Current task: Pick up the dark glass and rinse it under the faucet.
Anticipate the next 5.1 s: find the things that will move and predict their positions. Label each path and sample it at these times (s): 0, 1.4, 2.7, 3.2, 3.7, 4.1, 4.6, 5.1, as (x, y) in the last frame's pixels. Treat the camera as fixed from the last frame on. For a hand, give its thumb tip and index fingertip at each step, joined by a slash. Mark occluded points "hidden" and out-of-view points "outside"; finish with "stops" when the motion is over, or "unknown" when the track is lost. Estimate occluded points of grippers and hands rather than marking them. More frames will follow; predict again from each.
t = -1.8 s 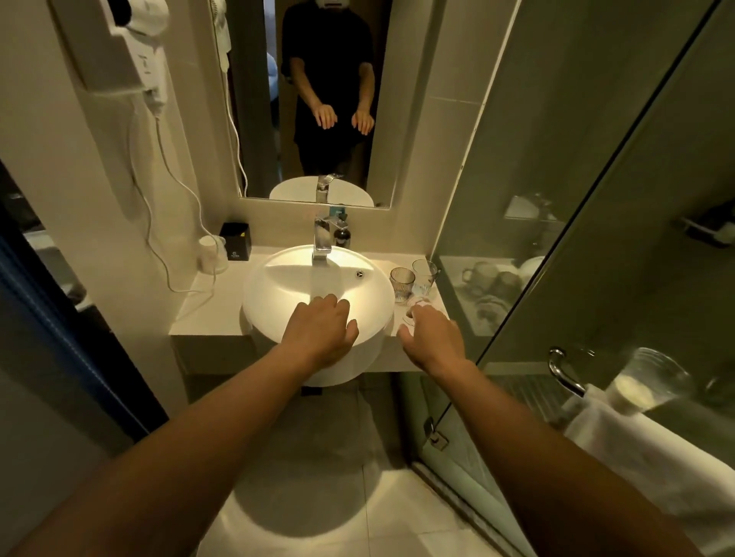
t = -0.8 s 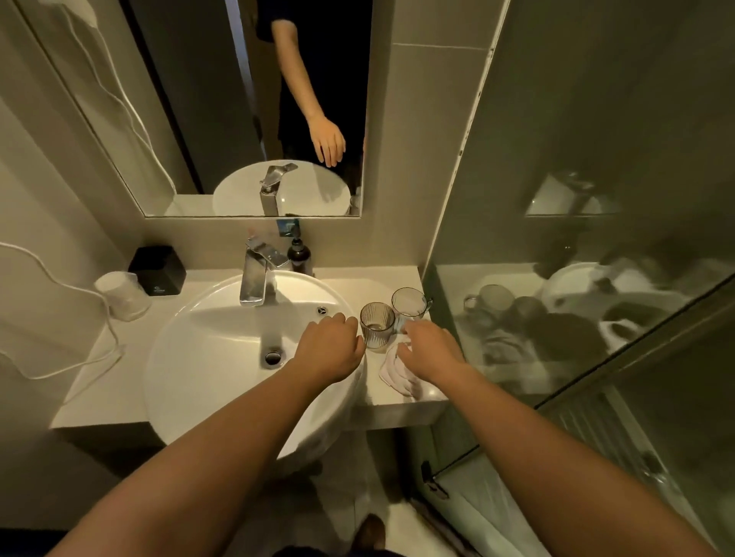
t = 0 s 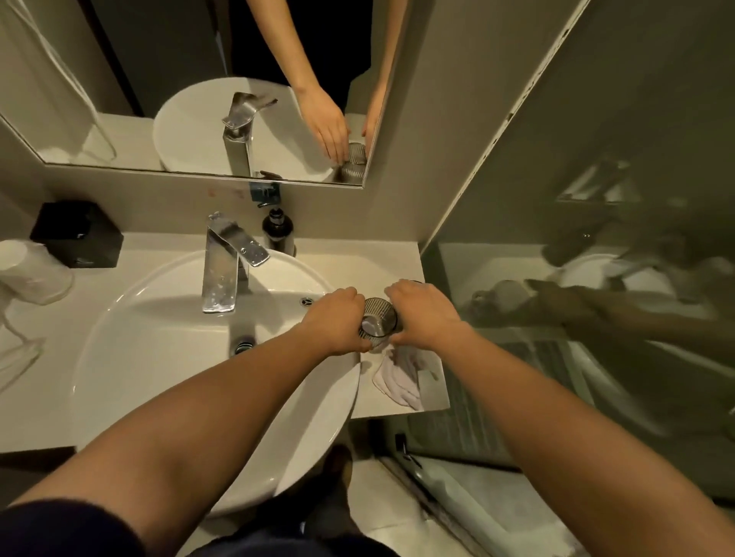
dark ribbed glass: (378, 320) (255, 346) (229, 335) (221, 339) (232, 344) (242, 345) stops
chrome faucet lever: (239, 239) (239, 239) (229, 223) stops
left hand: (374, 342)/(358, 312) (269, 377)/(246, 323) (247, 357)/(209, 325) (246, 353)/(203, 339) (243, 334)/(230, 356) (237, 350)/(221, 346) (239, 344)/(219, 353) (233, 332)/(218, 352)
right hand: (385, 341)/(391, 308) (269, 373)/(258, 328) (263, 238)/(238, 235) (262, 273)/(263, 260) (231, 387)/(250, 336) (246, 380)/(249, 336) (244, 379)/(249, 335) (238, 373)/(238, 322)

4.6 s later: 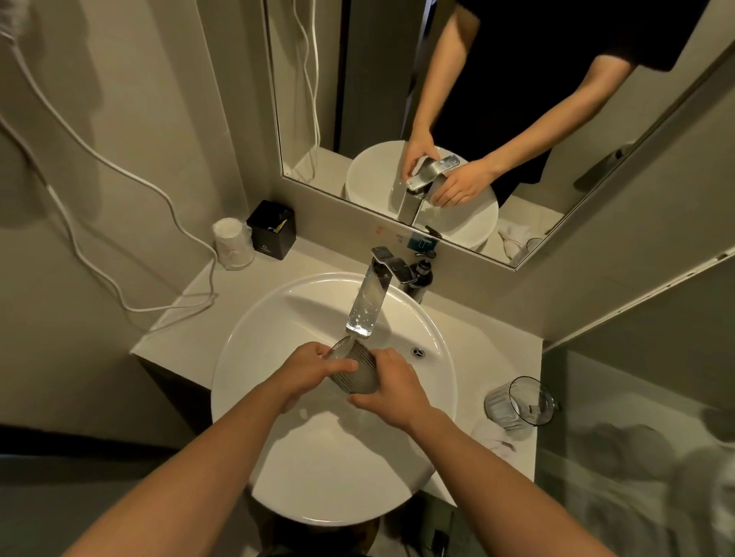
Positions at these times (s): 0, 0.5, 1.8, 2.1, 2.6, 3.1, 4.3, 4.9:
left hand: (358, 366)/(338, 366) (357, 354)/(338, 365) (353, 361)/(346, 370) (351, 354)/(345, 369) (352, 361)/(345, 367) (350, 365)/(344, 348) (350, 359)/(349, 344) (354, 365)/(351, 344)

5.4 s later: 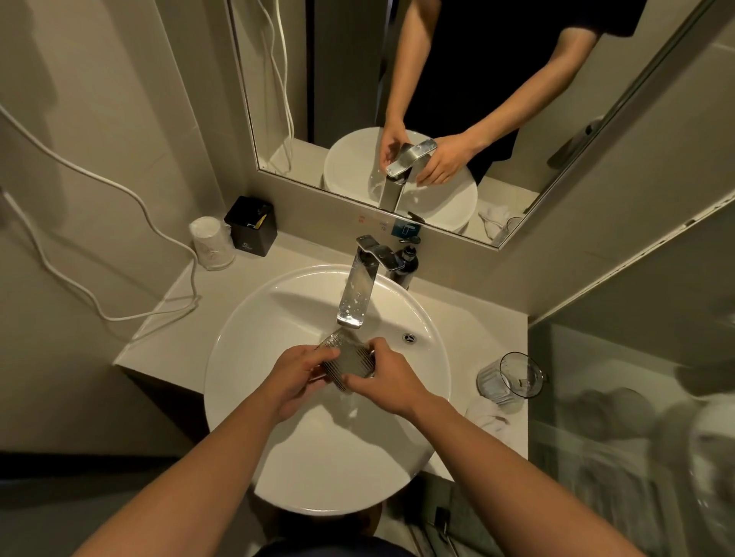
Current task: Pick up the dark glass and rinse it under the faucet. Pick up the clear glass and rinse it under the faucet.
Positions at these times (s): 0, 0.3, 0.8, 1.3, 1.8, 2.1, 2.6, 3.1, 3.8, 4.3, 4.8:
dark ribbed glass: (347, 356) (344, 354) (338, 354) (338, 350) (333, 353) (341, 373) (377, 393) (492, 370) (475, 361) (470, 364) hidden
chrome faucet lever: (379, 251) (379, 251) (379, 251) (376, 252) (383, 266) stops
left hand: (339, 355)/(341, 358) (342, 342)/(344, 352) (332, 336)/(334, 345) (331, 332)/(331, 342) (326, 335)/(330, 347) (343, 358)/(343, 365) (384, 396)/(375, 375) (495, 404)/(493, 343) (474, 383)/(472, 347) (465, 387)/(462, 352) (512, 394)/(511, 343)
right hand: (343, 379)/(362, 354) (334, 379)/(359, 361) (384, 331)/(386, 324) (373, 296)/(383, 262) (371, 325)/(378, 308) (355, 374)/(376, 362) (386, 419)/(397, 389) (492, 402)/(513, 353) (480, 380)/(494, 357) (473, 381)/(487, 357) (522, 398)/(540, 356)

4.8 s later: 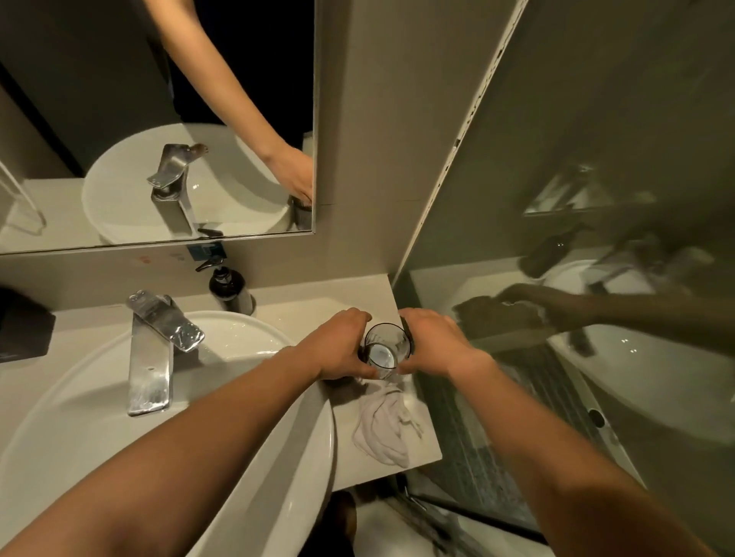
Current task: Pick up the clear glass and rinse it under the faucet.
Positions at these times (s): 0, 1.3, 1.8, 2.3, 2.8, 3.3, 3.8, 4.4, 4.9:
clear glass mug with handle: (385, 349) (248, 437) (174, 479) (178, 457) (171, 463) (175, 455) (172, 449) (174, 453) (180, 450)
chrome faucet lever: (165, 320) (165, 320) (165, 320) (150, 310) stops
left hand: (382, 374)/(368, 320) (274, 471)/(237, 406) (200, 493)/(163, 456) (206, 448)/(157, 445) (187, 441)/(145, 467) (173, 453)/(160, 475) (169, 441)/(169, 458) (163, 438)/(164, 459) (177, 437)/(156, 458)
right hand: (394, 372)/(398, 319) (270, 466)/(247, 396) (210, 414)/(207, 365) (175, 330)/(168, 317) (205, 428)/(208, 388) (193, 491)/(204, 429) (185, 483)/(200, 416) (198, 485)/(198, 410) (206, 478)/(202, 407)

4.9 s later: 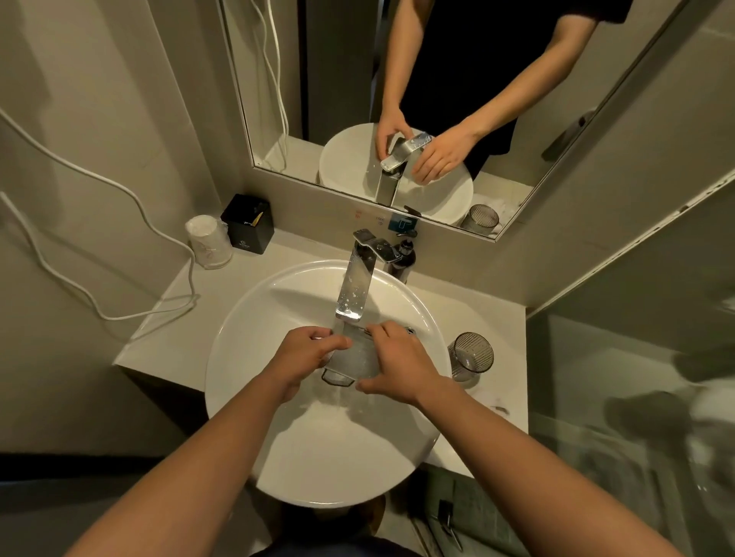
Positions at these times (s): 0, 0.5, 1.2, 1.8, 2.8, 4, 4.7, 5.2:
left hand: (350, 346)/(338, 351) (346, 349)/(339, 333) (344, 346)/(343, 324) (342, 339)/(336, 342) (346, 350)/(333, 331) (346, 341)/(348, 346) (344, 340)/(344, 344) (342, 333)/(343, 344)
right hand: (356, 386)/(366, 335) (355, 383)/(362, 342) (362, 378)/(368, 343) (357, 379)/(364, 341) (356, 356)/(359, 339) (354, 374)/(367, 334) (353, 367)/(366, 350) (356, 350)/(369, 344)

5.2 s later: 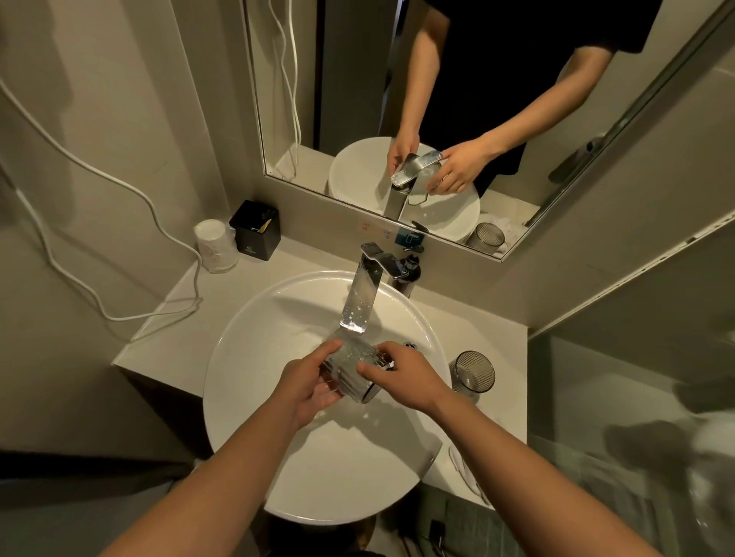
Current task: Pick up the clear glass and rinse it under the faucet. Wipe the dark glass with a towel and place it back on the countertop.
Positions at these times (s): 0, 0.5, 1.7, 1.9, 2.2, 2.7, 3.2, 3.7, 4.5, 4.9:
dark ribbed glass: (471, 376) (471, 376) (471, 376) (471, 376) (471, 376) (471, 376) (471, 376) (471, 376) (485, 372) (498, 369)
clear glass mug with handle: (355, 369) (356, 370) (343, 385) (348, 384) (388, 392) (566, 395) (564, 392) (550, 390) stops
left hand: (344, 346)/(344, 357) (344, 346)/(340, 356) (340, 360)/(335, 373) (345, 359)/(339, 374) (391, 414)/(373, 365) (540, 426)/(550, 359) (541, 415)/(549, 372) (532, 413)/(536, 371) (472, 395)/(469, 358) (486, 400)/(486, 346)
right hand: (358, 364)/(371, 358) (380, 305)/(390, 296) (337, 377)/(374, 375) (345, 384)/(384, 382) (394, 419)/(405, 388) (534, 432)/(568, 395) (530, 412)/(558, 402) (521, 409)/(545, 402) (476, 395)/(484, 388) (488, 395)/(503, 379)

